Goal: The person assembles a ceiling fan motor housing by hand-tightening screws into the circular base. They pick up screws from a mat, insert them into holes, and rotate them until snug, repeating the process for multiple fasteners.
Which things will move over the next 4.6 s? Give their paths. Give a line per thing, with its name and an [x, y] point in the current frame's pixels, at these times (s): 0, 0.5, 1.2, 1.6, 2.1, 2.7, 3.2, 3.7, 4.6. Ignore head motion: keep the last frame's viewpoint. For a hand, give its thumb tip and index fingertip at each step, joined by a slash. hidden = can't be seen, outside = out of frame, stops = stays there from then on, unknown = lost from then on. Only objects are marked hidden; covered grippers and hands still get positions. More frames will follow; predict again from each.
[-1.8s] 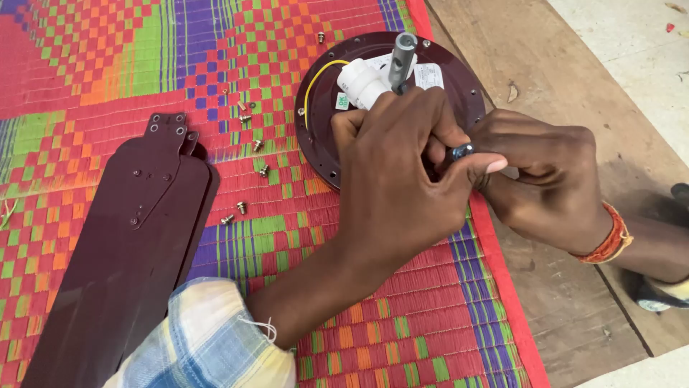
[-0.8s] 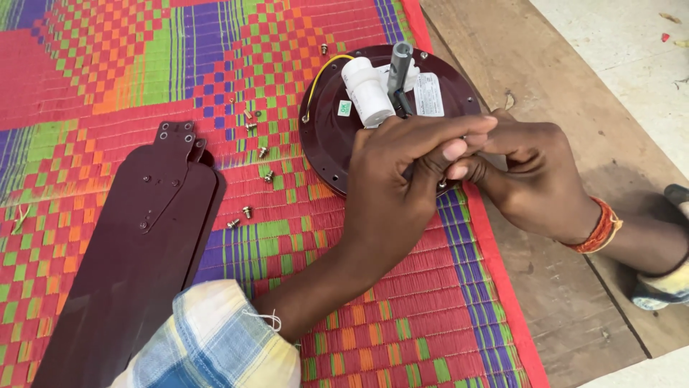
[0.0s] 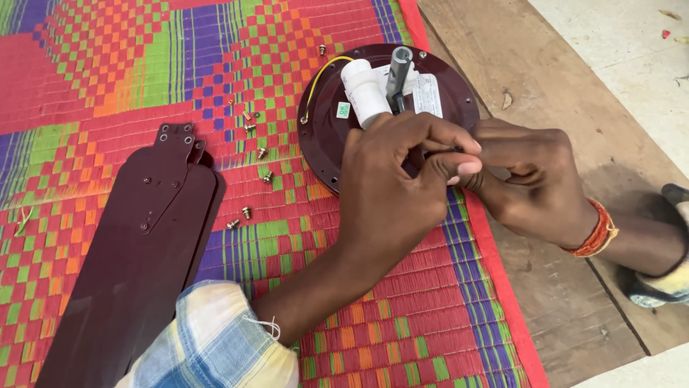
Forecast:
blue-handled screwdriver: [456, 171] [459, 148] [460, 127] [471, 222] [462, 146] [475, 186] [462, 188] [455, 161] [462, 170]
left hand: [482, 150]/[467, 148] [490, 158]/[453, 135] [412, 136]/[420, 95] [403, 140]/[409, 68] [419, 125]/[441, 95] [480, 172]/[488, 151] [485, 167]/[476, 165] [494, 164]/[466, 153] [494, 174]/[475, 167]
right hand: [458, 167]/[455, 172] [463, 165]/[451, 164] [471, 139]/[481, 124] [474, 223]/[467, 233] [456, 175]/[443, 160] [460, 175]/[452, 157] [456, 180]/[458, 178] [472, 181]/[452, 178] [456, 176]/[440, 180]

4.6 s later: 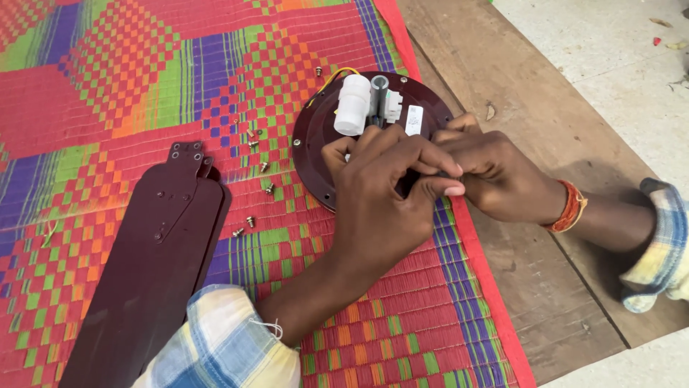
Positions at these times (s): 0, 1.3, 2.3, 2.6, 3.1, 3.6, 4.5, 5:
blue-handled screwdriver: [442, 176] [435, 171] [442, 164] [459, 166] [440, 164] stops
left hand: [469, 178]/[451, 173] [465, 180]/[443, 172] [385, 134]/[375, 79] [389, 149]/[395, 94] [405, 147]/[426, 120] [435, 158]/[446, 141] [444, 165]/[451, 149] [438, 162]/[449, 149]
right hand: [441, 181]/[425, 185] [433, 183]/[426, 182] [463, 167]/[469, 157] [458, 186]/[439, 188] [438, 186]/[429, 173] [438, 184]/[426, 168] [435, 186]/[423, 177] [436, 189]/[424, 175]

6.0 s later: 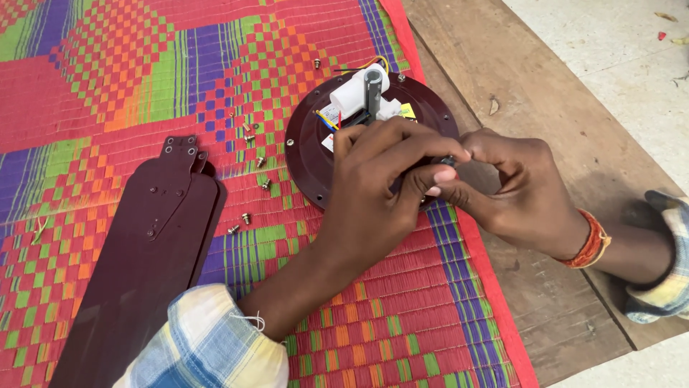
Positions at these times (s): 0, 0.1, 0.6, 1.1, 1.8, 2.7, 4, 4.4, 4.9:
blue-handled screwdriver: [446, 163] [443, 168] [439, 173] [438, 177] [432, 179] [434, 175] [430, 165] [430, 161] [435, 162]
left hand: [453, 169]/[456, 160] [454, 175]/[453, 161] [461, 183]/[437, 167] [457, 178]/[423, 177] [458, 170]/[415, 178] [474, 192]/[413, 184] [462, 183]/[435, 156] [456, 172]/[449, 150] [463, 170]/[438, 148]
right hand: [440, 186]/[444, 180] [442, 191]/[441, 174] [444, 177]/[436, 171] [438, 184]/[431, 179] [446, 177]/[423, 188] [449, 187]/[426, 181] [437, 188]/[438, 168] [433, 184]/[433, 175] [433, 192]/[440, 178]

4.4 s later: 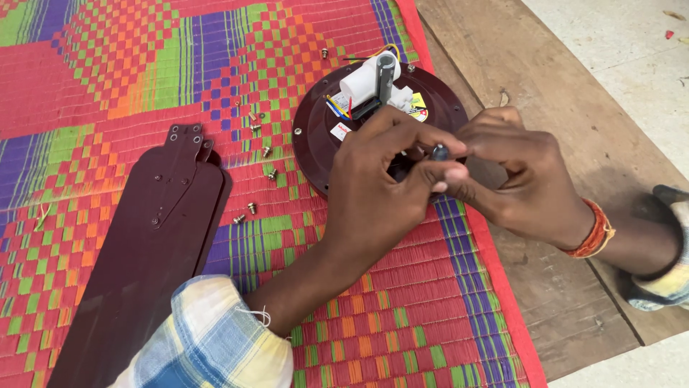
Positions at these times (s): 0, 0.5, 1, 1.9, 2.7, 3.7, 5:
blue-handled screwdriver: [439, 154] [444, 155] [445, 158] [452, 162] [450, 155] [440, 152] [444, 151]
left hand: [466, 165]/[459, 143] [474, 163]/[449, 140] [467, 170]/[462, 148] [471, 176]/[466, 153] [471, 179]/[466, 149] [469, 178]/[460, 149] [471, 172]/[462, 143]
right hand: [441, 178]/[441, 169] [441, 186]/[448, 173] [440, 181]/[444, 161] [442, 186]/[441, 165] [447, 189]/[448, 174] stops

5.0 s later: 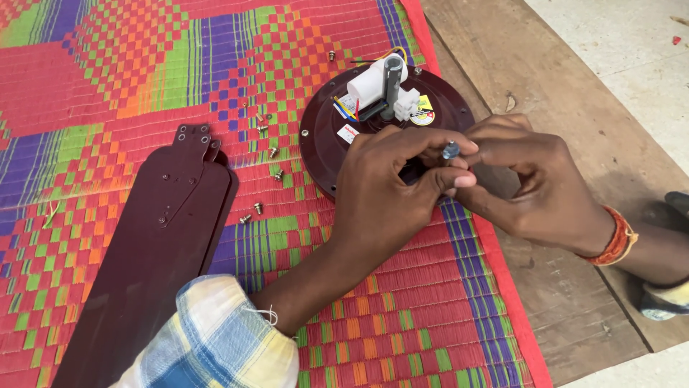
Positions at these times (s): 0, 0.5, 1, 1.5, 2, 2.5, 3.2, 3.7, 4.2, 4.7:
blue-handled screwdriver: [450, 152] [447, 151] [433, 147] [434, 137] [432, 137] [427, 136] stops
left hand: [478, 173]/[469, 144] [481, 176]/[470, 148] [471, 166]/[462, 141] [467, 154]/[460, 134] [464, 150]/[458, 138] [453, 140]/[453, 140] [448, 134]/[454, 137] [446, 135]/[452, 137] [447, 136]/[452, 140] [444, 135]/[449, 143]
right hand: [455, 193]/[448, 172] [451, 201]/[449, 175] [446, 197]/[450, 169] [449, 202]/[444, 171] [444, 199]/[449, 156] [442, 199]/[453, 171] [445, 195]/[448, 166] [450, 200]/[452, 168] [443, 201]/[449, 167] [445, 196]/[448, 164]

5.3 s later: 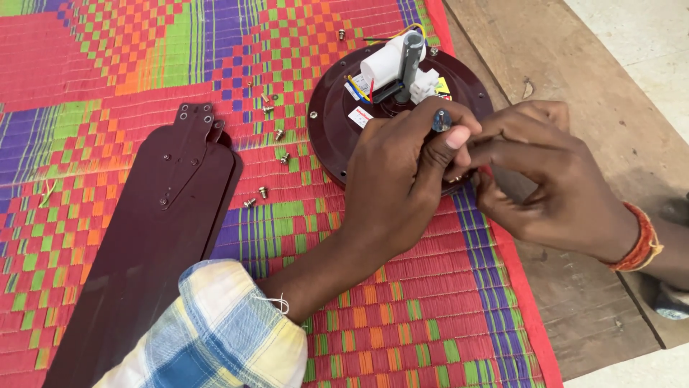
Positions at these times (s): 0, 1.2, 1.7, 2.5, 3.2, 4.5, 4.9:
right hand: [477, 181]/[460, 163] [478, 191]/[461, 165] [482, 184]/[469, 159] [478, 186]/[461, 165] [464, 187]/[466, 161] stops

